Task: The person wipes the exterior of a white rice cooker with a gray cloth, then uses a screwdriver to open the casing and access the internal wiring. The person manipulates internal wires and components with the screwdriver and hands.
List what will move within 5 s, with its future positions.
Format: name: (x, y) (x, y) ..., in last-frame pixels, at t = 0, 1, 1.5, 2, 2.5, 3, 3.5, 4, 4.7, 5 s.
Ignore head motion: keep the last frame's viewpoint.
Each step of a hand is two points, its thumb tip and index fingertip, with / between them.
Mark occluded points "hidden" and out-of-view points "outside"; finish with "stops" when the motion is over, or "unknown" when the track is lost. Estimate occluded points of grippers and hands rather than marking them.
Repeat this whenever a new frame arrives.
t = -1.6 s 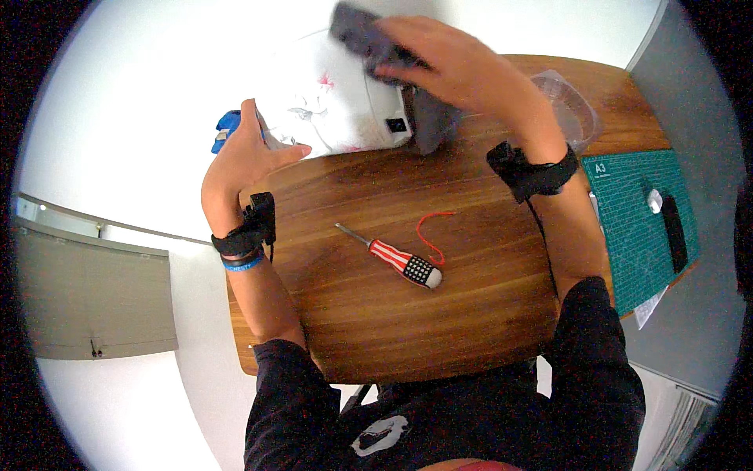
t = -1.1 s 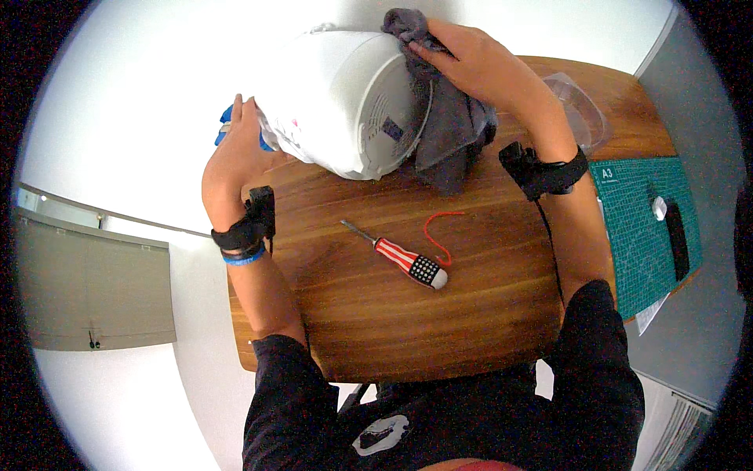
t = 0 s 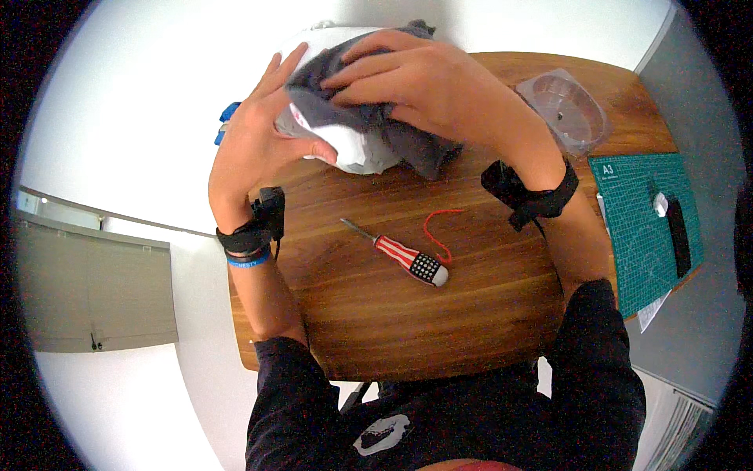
white rice cooker: (341, 100) (355, 90) (354, 92) (345, 99) (342, 99) (345, 94) (341, 92) (324, 100) (341, 82) (343, 78)
gray cloth: (376, 108) (396, 207) (431, 165) (454, 103) (410, 49) (412, 79) (458, 84) stops
flag-pattern screwdriver: (404, 256) (404, 256) (404, 256) (404, 256) (404, 256) (404, 256) (404, 256) (404, 256) (398, 237) (385, 239)
loose red wire: (428, 230) (428, 230) (463, 212) (451, 144) stops
round white vented cooker base cover: (376, 153) (402, 94) (395, 96) (384, 104) (380, 110) (377, 111) (389, 93) (382, 90) (396, 64) (393, 69)
left hand: (330, 157)/(325, 58) (363, 101)/(333, 56) (358, 117)/(333, 48) (344, 134)/(332, 58) (340, 138)/(329, 59) (340, 127)/(329, 53) (364, 118)/(341, 48) (334, 112)/(334, 52) (370, 102)/(336, 36) (368, 96)/(329, 35)
right hand: (371, 100)/(344, 95) (430, 232)/(388, 200) (453, 180)/(407, 158) (447, 83)/(427, 66) (412, 53)/(382, 19) (402, 54)/(391, 26) (451, 48)/(440, 25) (409, 225)/(399, 210) (401, 222)/(383, 215) (389, 253)/(377, 251)

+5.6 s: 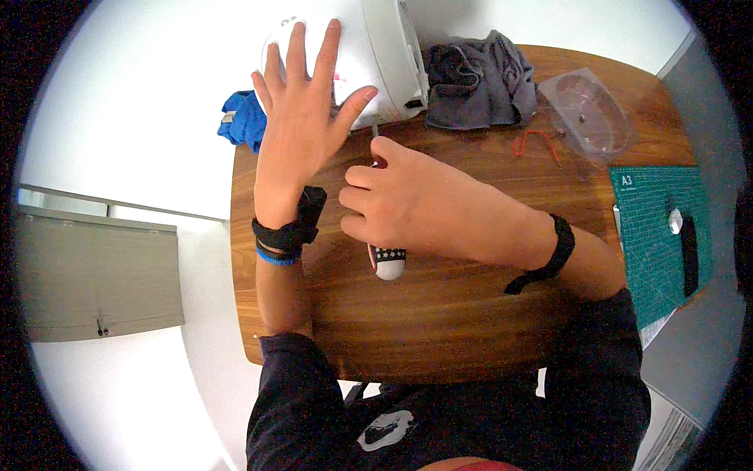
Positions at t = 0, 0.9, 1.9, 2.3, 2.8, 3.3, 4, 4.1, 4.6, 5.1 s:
flag-pattern screwdriver: (382, 212) (401, 203) (449, 160) (450, 115) (450, 154) (445, 167) (469, 167) (468, 168) (477, 163) (481, 164)
round white vented cooker base cover: (402, 57) (401, 56) (404, 47) (404, 42) (402, 47) (405, 45) (417, 44) stops
left hand: (376, 93)/(342, 27) (377, 92)/(339, 28) (387, 84)/(336, 20) (396, 80)/(353, 21) (388, 88)/(348, 28) (392, 89)/(348, 29) (414, 88)/(378, 9) (410, 83)/(374, 7) stops
right hand: (374, 223)/(367, 217) (394, 216)/(388, 210) (456, 153)/(436, 151) (425, 89)/(446, 97) (420, 109)/(413, 111) (415, 112)/(405, 123) (436, 97)/(422, 124) (438, 96)/(425, 122) (443, 88)/(438, 112) (444, 87)/(443, 116)

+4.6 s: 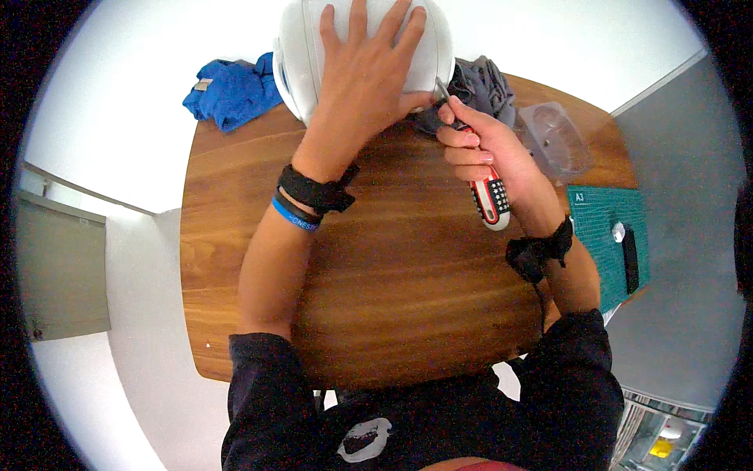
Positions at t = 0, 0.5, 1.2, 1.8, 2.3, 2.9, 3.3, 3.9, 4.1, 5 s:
flag-pattern screwdriver: (480, 167) (481, 168) (480, 168) (481, 170) (471, 172) (465, 167) (471, 165) (471, 173) (469, 171) (465, 175)
right hand: (457, 97)/(451, 117) (456, 96)/(451, 122) (455, 97)/(450, 123) (453, 101)/(450, 128) (448, 100)/(445, 128) (445, 110)/(433, 127) (448, 116)/(438, 131) (449, 120)/(436, 136) stops

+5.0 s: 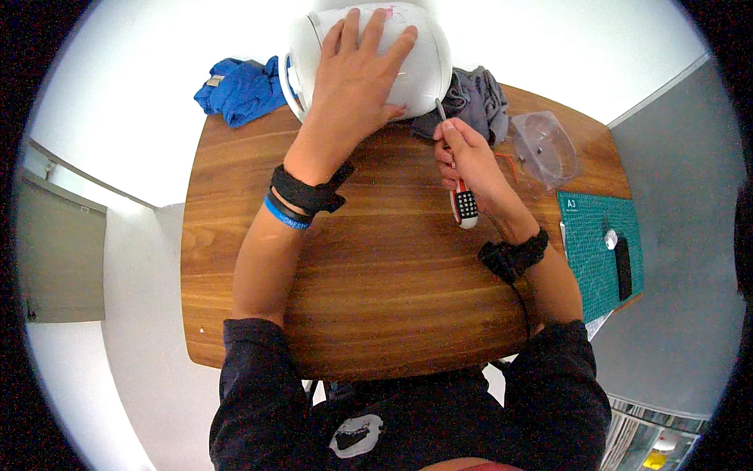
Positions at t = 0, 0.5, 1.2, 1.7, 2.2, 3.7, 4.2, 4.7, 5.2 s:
white rice cooker: (369, 64) (349, 62) (337, 62) (339, 64) (361, 70) (342, 76) (311, 70) (316, 69) (314, 81)
flag-pattern screwdriver: (456, 177) (513, 178) (416, 198) (395, 213) (402, 214) (410, 181) (437, 185) (458, 119) (444, 122)
round white vented cooker base cover: (445, 64) (451, 88) stops
left hand: (399, 100)/(413, 27) (369, 102)/(388, 29) (348, 95)/(375, 27) (316, 103)/(347, 43) (344, 113)/(346, 50) (371, 114)/(383, 95) (367, 113)/(374, 100) (379, 106)/(381, 97) (380, 109)/(380, 99)
right hand: (441, 124)/(434, 140) (509, 105)/(500, 116) (396, 207)/(393, 192) (393, 218)/(378, 200) (425, 221)/(413, 195) (434, 178)/(428, 162) (459, 177)/(451, 165) (477, 131)/(480, 110) (450, 127)/(465, 120)

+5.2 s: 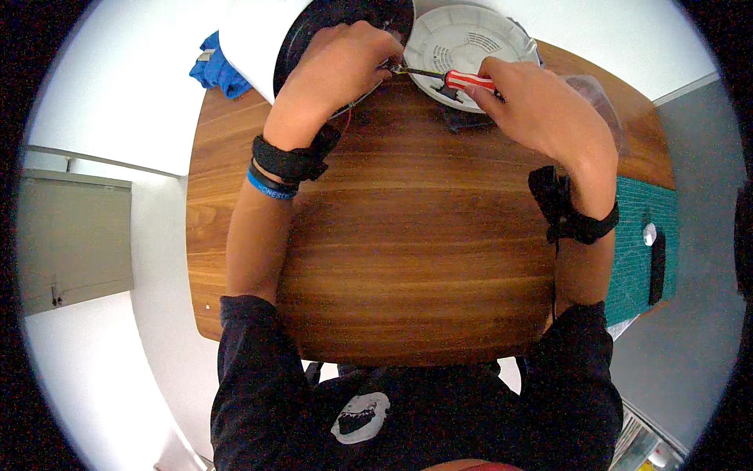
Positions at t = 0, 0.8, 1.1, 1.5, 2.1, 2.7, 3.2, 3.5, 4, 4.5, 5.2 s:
flag-pattern screwdriver: (467, 82) (459, 115) (456, 120) (451, 119) (445, 125) (430, 132) (414, 138) (431, 132) (433, 129) (434, 128) (440, 123)
left hand: (391, 67)/(391, 56) (385, 69)/(390, 62) (380, 73)/(388, 64) (373, 74)/(384, 65) stops
right hand: (474, 88)/(493, 81) (458, 124)/(478, 106) (459, 130)/(475, 109) (452, 130)/(472, 111) (445, 136)/(465, 116) (428, 147)/(442, 117) (412, 152)/(427, 131) (430, 143)/(448, 125) (433, 140)/(449, 119) (435, 140)/(456, 122) (439, 132)/(460, 112)

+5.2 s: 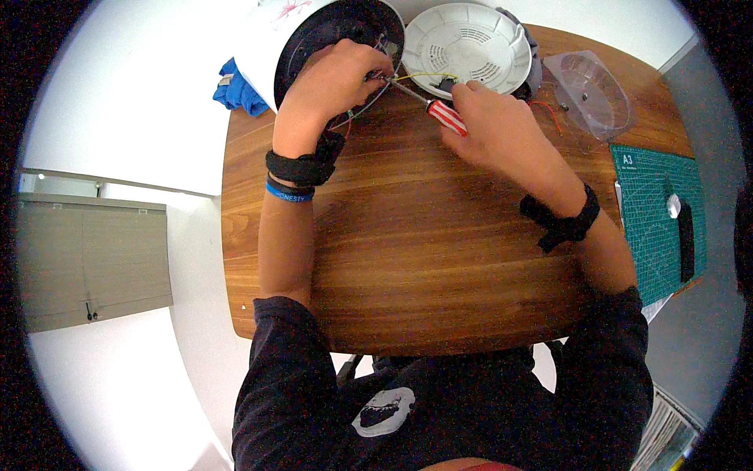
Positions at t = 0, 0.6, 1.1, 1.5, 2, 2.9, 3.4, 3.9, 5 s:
right hand: (446, 126)/(464, 104) (434, 111)/(458, 100) (439, 119)/(450, 96) (450, 113)/(443, 82) (453, 110)/(434, 86) (442, 118)/(442, 91) (439, 120)/(433, 97) stops

